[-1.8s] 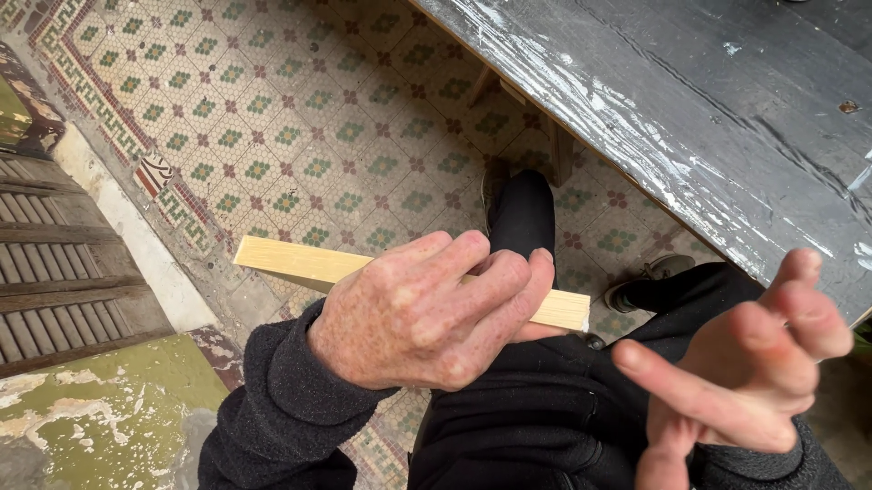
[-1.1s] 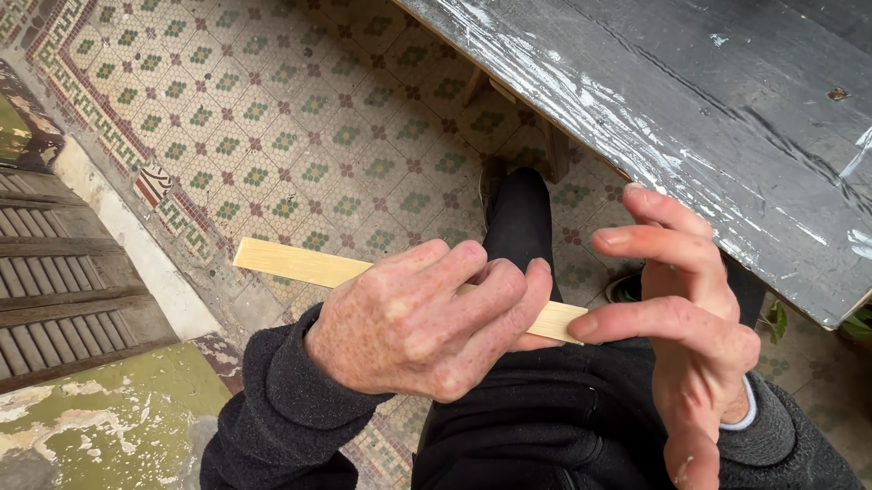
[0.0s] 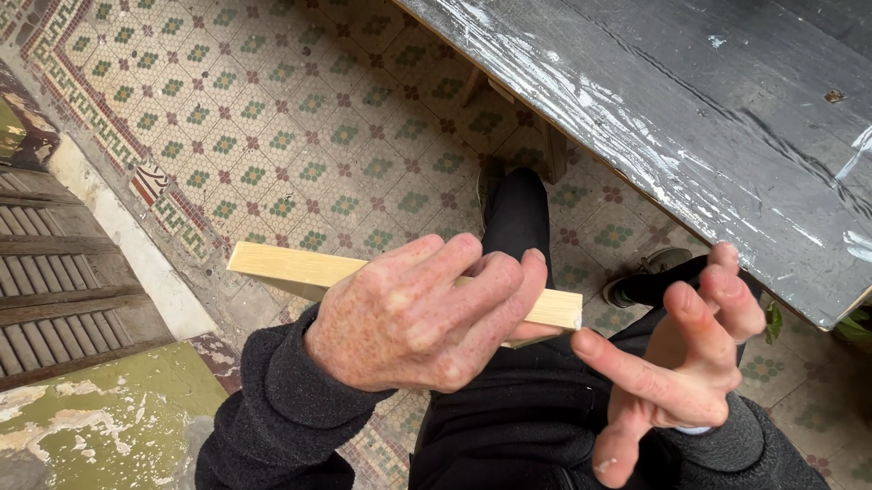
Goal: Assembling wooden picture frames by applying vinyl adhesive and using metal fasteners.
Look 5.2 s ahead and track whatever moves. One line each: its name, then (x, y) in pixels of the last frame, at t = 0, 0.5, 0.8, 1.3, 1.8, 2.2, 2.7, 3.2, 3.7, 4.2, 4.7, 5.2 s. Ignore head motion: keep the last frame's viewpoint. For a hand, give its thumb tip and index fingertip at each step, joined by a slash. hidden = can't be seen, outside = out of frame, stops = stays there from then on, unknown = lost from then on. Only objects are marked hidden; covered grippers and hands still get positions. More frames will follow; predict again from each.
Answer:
light wooden picture frame: (406, 289) (414, 288) (412, 285) (418, 289) (415, 284) (421, 291) (415, 301) (400, 256) (515, 304) (542, 326) (541, 328) (536, 315)
left hand: (521, 311)/(526, 259) (531, 312)/(541, 261) (533, 318)/(539, 263) (530, 317)/(543, 267) (524, 316)/(540, 265) (528, 315)/(547, 266) (527, 319)/(538, 261) (386, 271)/(397, 242) (512, 318)/(514, 287) (554, 360)/(551, 319) (549, 361)/(545, 317) (569, 364)/(556, 320)
right hand: outside/(587, 341) (683, 470)/(612, 306) outside/(592, 342) (702, 472)/(641, 311) (668, 439)/(691, 365) (592, 371)/(725, 301) (630, 321)/(683, 233) (738, 366)/(624, 246) (646, 415)/(587, 290) (657, 430)/(610, 301) (637, 407)/(601, 288) (654, 416)/(621, 329)

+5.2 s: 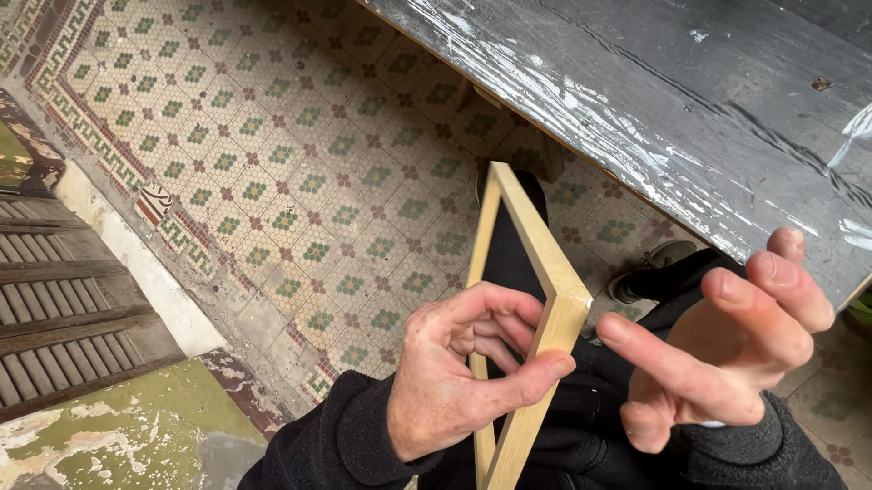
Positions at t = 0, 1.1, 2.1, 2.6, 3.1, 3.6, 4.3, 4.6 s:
light wooden picture frame: (525, 320) (488, 310) (402, 314) (405, 316) (407, 314) (409, 310) (418, 310) (419, 312)
left hand: (559, 369)/(545, 324) (519, 355)/(519, 312) (506, 365)/(520, 294) (511, 363)/(522, 297) (509, 366)/(525, 300) (514, 363)/(526, 298) (522, 356)/(530, 289) (519, 358)/(526, 286)
right hand: (646, 419)/(610, 332) (718, 390)/(622, 302) (733, 485)/(601, 335) (691, 477)/(579, 340) (725, 487)/(589, 318) (693, 479)/(578, 350) (549, 356)/(595, 251) (572, 326)/(625, 242)

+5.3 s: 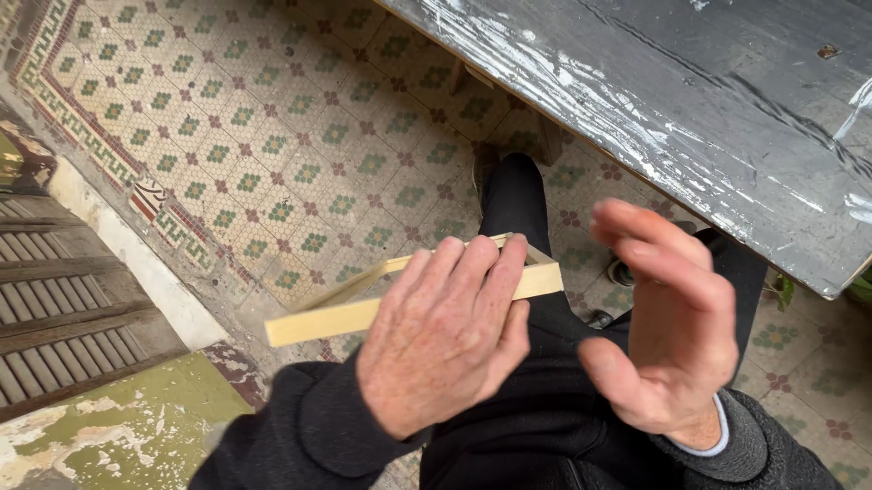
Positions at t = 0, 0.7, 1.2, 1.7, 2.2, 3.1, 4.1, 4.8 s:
light wooden picture frame: (425, 283) (459, 286) (472, 286) (463, 234) (469, 295) (437, 314) (414, 308) (412, 311)
left hand: (521, 316)/(518, 243) (533, 300)/(523, 249) (519, 297)/(510, 250) (450, 265)/(439, 229) (507, 292)/(507, 240) (519, 307)/(517, 248) (518, 325)/(522, 270) (518, 329)/(519, 271)
right hand: (578, 326)/(635, 240) (562, 120)/(603, 14) (741, 230)/(639, 204) (664, 244)/(624, 218) (708, 343)/(557, 265) (763, 396)/(607, 287) (761, 464)/(605, 329) (727, 433)/(604, 311)

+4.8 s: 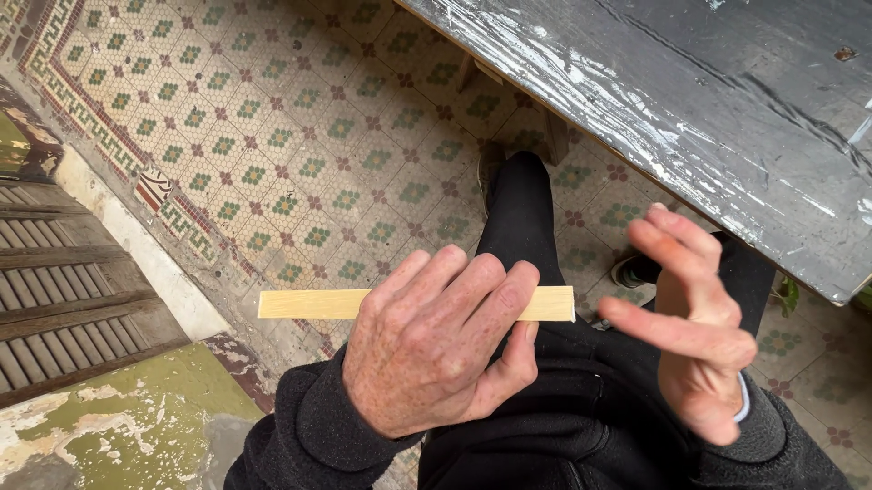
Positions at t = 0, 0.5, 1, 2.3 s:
light wooden picture frame: (417, 304) (456, 302) (459, 300) (533, 218)
left hand: (523, 323)/(525, 265) (481, 257)/(484, 217) (448, 237)/(459, 203) (488, 348)/(518, 290)
right hand: (734, 431)/(610, 307) (739, 347)/(647, 270) (671, 249)/(677, 192) outside

